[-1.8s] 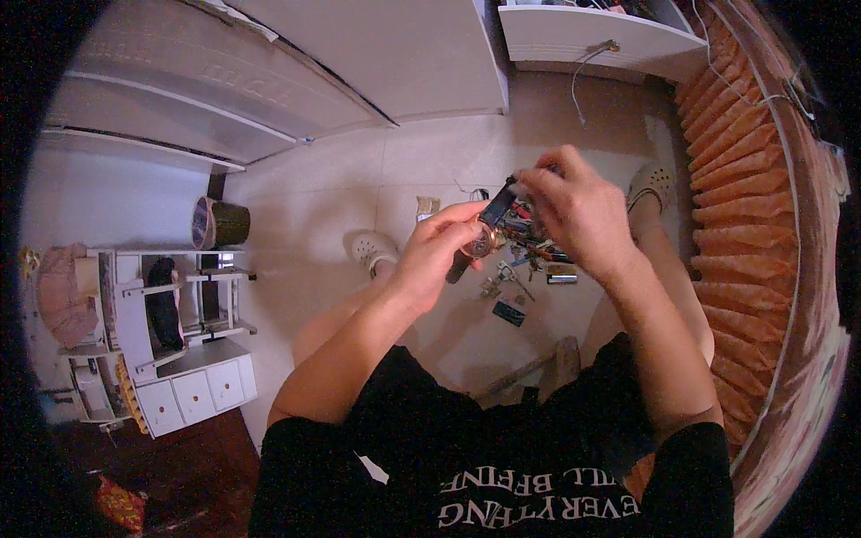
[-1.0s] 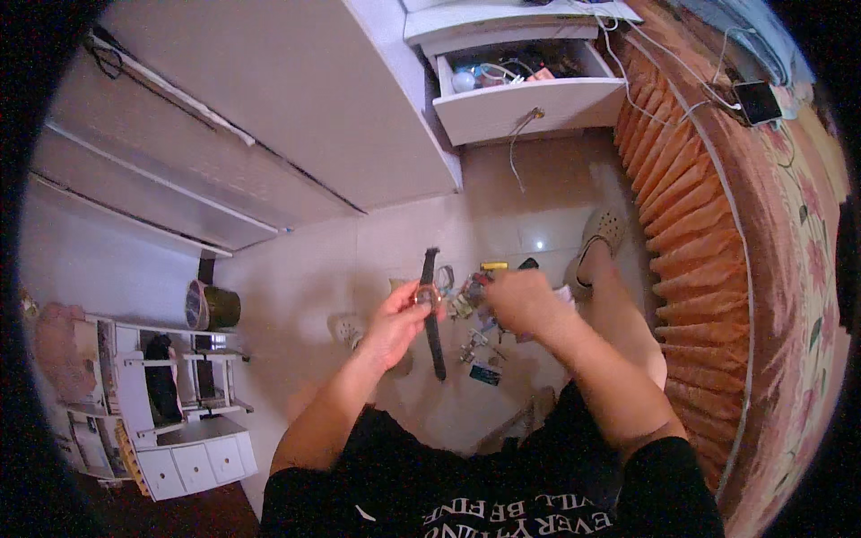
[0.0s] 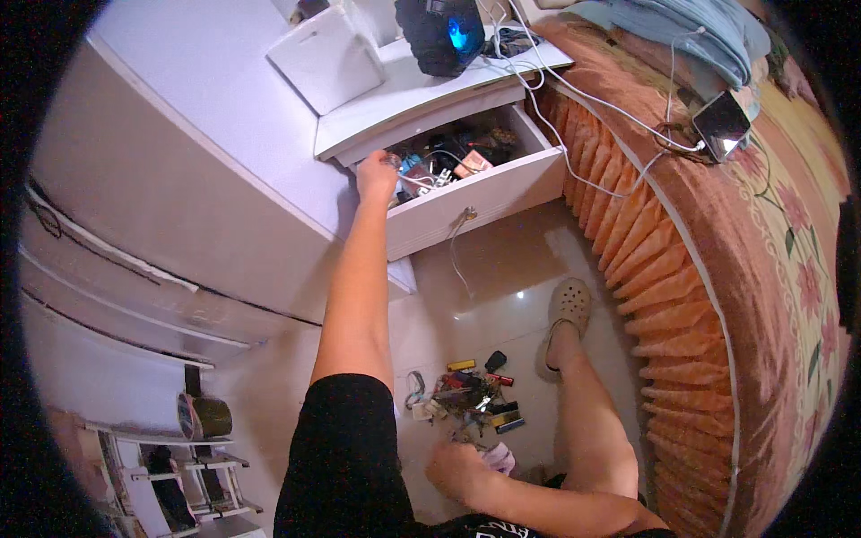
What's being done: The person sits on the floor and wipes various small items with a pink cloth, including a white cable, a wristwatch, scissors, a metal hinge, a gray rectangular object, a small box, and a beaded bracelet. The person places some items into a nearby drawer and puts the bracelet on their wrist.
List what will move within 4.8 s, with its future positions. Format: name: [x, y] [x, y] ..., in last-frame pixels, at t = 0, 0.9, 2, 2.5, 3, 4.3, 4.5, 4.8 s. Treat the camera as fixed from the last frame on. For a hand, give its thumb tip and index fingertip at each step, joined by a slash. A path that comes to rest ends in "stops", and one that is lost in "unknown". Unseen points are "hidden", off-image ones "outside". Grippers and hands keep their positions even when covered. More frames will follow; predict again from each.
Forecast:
pink cloth: [499, 459] [495, 464] [501, 451] [478, 413] [515, 353] [466, 373] [497, 363] [489, 368]
white cable: [418, 180] [439, 151] [471, 149] hidden hidden hidden hidden hidden
left hand: [389, 163]/[384, 152] [409, 152]/[416, 156] [448, 147]/[434, 128] [423, 380]/[424, 379] [454, 457]/[456, 459] [468, 408]/[467, 406] [490, 395]/[488, 390] [495, 392]/[493, 388]
right hand: [445, 471]/[444, 471] [448, 481]/[448, 478] [450, 471]/[450, 465] [469, 393]/[479, 385] [504, 317]/[473, 314] [453, 355]/[436, 346] [479, 339]/[460, 326] [480, 346]/[465, 334]

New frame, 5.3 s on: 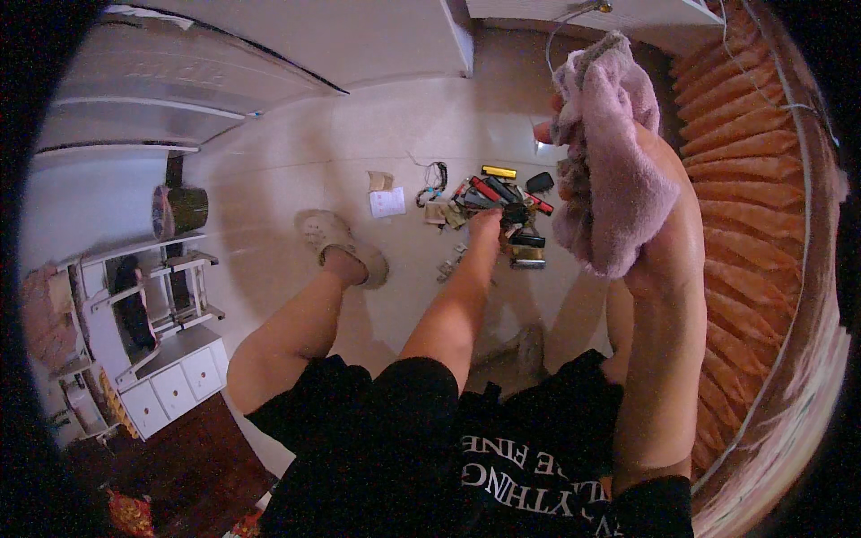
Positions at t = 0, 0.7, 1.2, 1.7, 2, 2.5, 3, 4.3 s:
pink cloth: [612, 159] hidden outside hidden [509, 132] [422, 218] [527, 226] [499, 244]
black-handled scissors: hidden [333, 186] [345, 235] [373, 239] [377, 227] [391, 267] [365, 219] [278, 223]
left hand: [502, 208]/[501, 209] [328, 179]/[339, 155] [344, 231]/[362, 205] [369, 267]/[395, 217] [377, 258]/[395, 200] [403, 280]/[413, 230] [378, 244]/[385, 204] [280, 271]/[320, 196]

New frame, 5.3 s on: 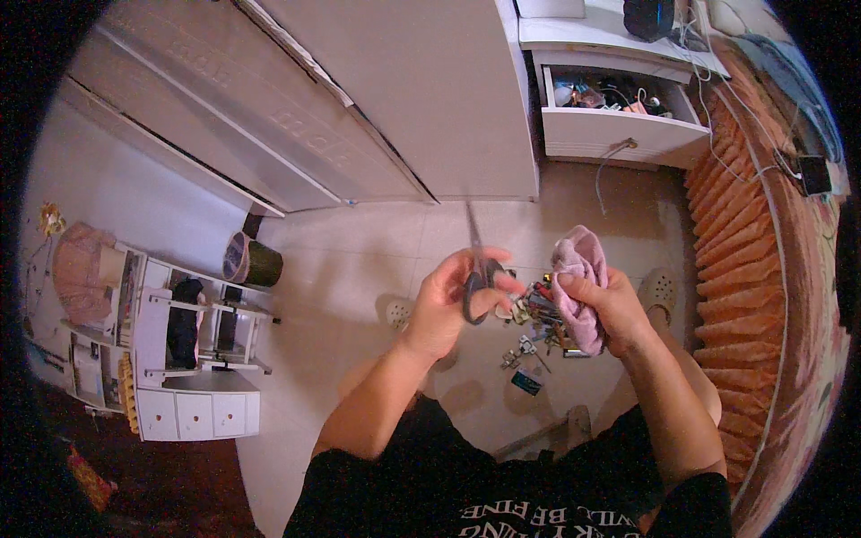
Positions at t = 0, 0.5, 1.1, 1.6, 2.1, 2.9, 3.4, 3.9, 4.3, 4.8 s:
pink cloth: [579, 286] [574, 288] [593, 257] [556, 285] [578, 272] [552, 299] [556, 300] [573, 274] [575, 267] [554, 291]
black-handled scissors: [479, 262] [488, 264] [525, 284] [524, 288] [522, 278] [512, 264] [514, 272] [514, 270] [500, 272] [502, 273]
left hand: [503, 298]/[503, 256] [483, 282]/[485, 245] [514, 309]/[521, 270] [515, 311]/[521, 274] [511, 291]/[536, 292] [495, 272]/[526, 264] [507, 291]/[521, 266] [492, 273]/[507, 267] [499, 278]/[501, 286] [500, 281]/[503, 290]
right hand: [565, 280]/[563, 281] [559, 280]/[557, 282] [591, 234]/[583, 236] [553, 262]/[549, 266] [580, 241]/[566, 250] [535, 292]/[524, 280] [535, 300]/[528, 293] [553, 287]/[554, 280] [575, 264]/[565, 244] [540, 299]/[544, 296]

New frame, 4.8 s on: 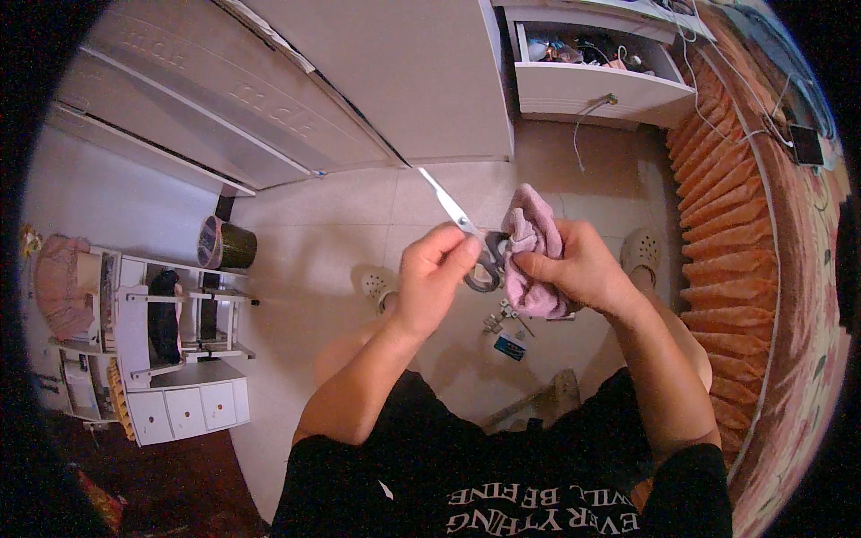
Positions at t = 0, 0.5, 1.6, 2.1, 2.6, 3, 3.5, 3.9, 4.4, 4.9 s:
pink cloth: [534, 252] [513, 276] [556, 234] [583, 216] [616, 210] [630, 219] [616, 224] [610, 224] [693, 211] [644, 217]
black-handled scissors: [471, 231] [467, 223] [534, 200] [563, 168] outside outside outside outside hidden hidden
left hand: [473, 242]/[477, 252] [478, 239]/[479, 238] [505, 254]/[512, 240] [510, 213]/[518, 203] [532, 21]/[533, 24] outside [536, 6]/outside [539, 9]/outside [512, 305]/[512, 302] [515, 338]/[512, 338]
right hand: [519, 260]/[523, 257] [500, 259]/[495, 253] [550, 220]/[541, 228] [582, 193]/[571, 199] [617, 186]/[604, 190] [626, 204]/[612, 213] [610, 217]/[596, 227] [605, 215]/[591, 226] [692, 176]/[670, 166] [664, 186]/[638, 173]

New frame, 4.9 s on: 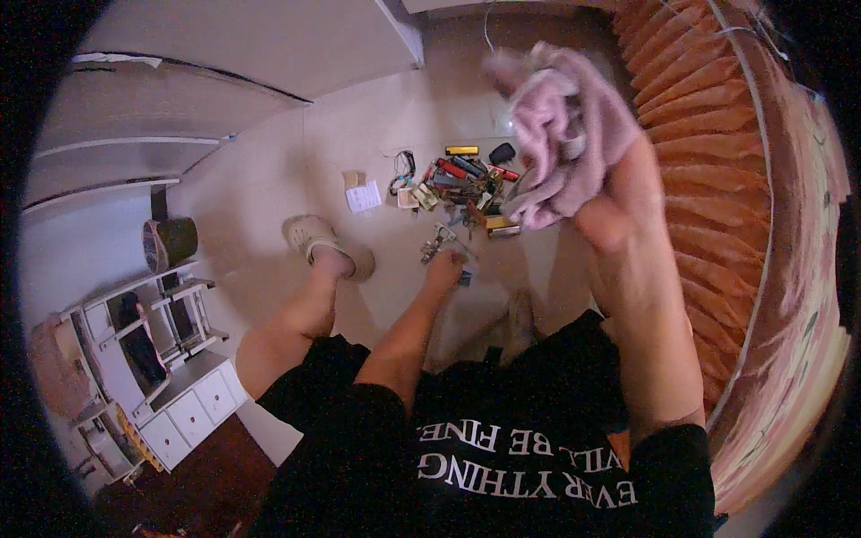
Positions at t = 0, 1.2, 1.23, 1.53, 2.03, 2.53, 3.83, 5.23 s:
pink cloth: [565, 132] [515, 108] [512, 112] [443, 143] [375, 172] [394, 153] [389, 202] [404, 199]
metal cabinet hinge: [437, 243] [349, 177] [337, 174] [301, 218] [357, 237] [354, 233] hidden hidden
left hand: [459, 261]/[457, 261] [339, 174]/[373, 156] [322, 172]/[359, 150] [279, 216]/[333, 182] [339, 221]/[367, 190] [344, 224]/[370, 202] [452, 478]/[489, 450] [532, 419]/[542, 396]
right hand: [594, 83]/[548, 68] [537, 50]/[489, 51] [530, 49]/[483, 51] [436, 112]/[438, 102] [384, 188]/[383, 146] [400, 162]/[399, 121] [374, 217]/[388, 178] [392, 219]/[404, 170]

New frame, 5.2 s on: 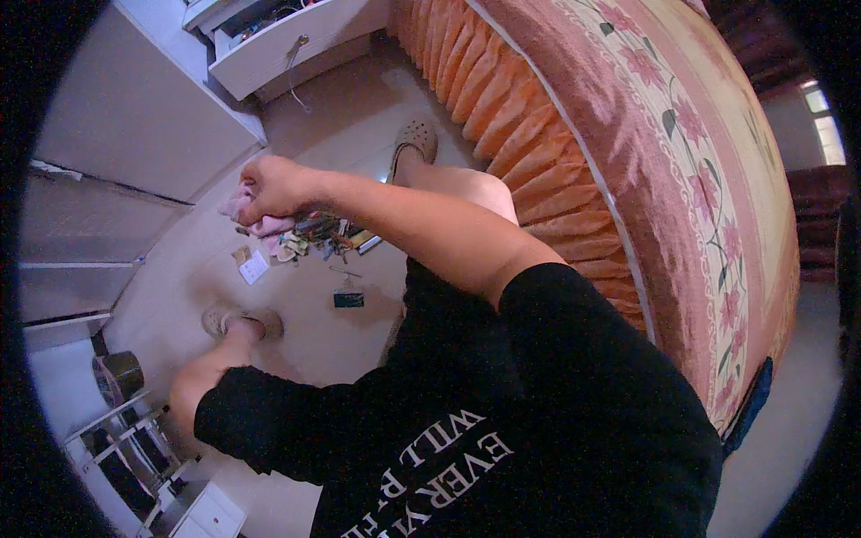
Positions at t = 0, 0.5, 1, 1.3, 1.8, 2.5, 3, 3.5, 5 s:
pink cloth: [253, 211] [260, 216] [289, 193] [273, 192] [292, 152] [274, 151] [259, 155] [266, 174] [225, 197]
metal cabinet hinge: hidden hidden hidden [265, 212] [262, 179] [237, 198] [234, 195] [204, 177] [248, 236]
left hand: [381, 308]/[387, 291] [344, 347]/[360, 333] unknown
right hand: [245, 223]/[250, 194] [250, 226]/[257, 204] [271, 198]/[277, 183] [260, 197]/[259, 185] [272, 161]/[275, 150] [250, 142]/[256, 140] [242, 153]/[251, 138] [242, 149]/[249, 158] [242, 198]/[228, 181]

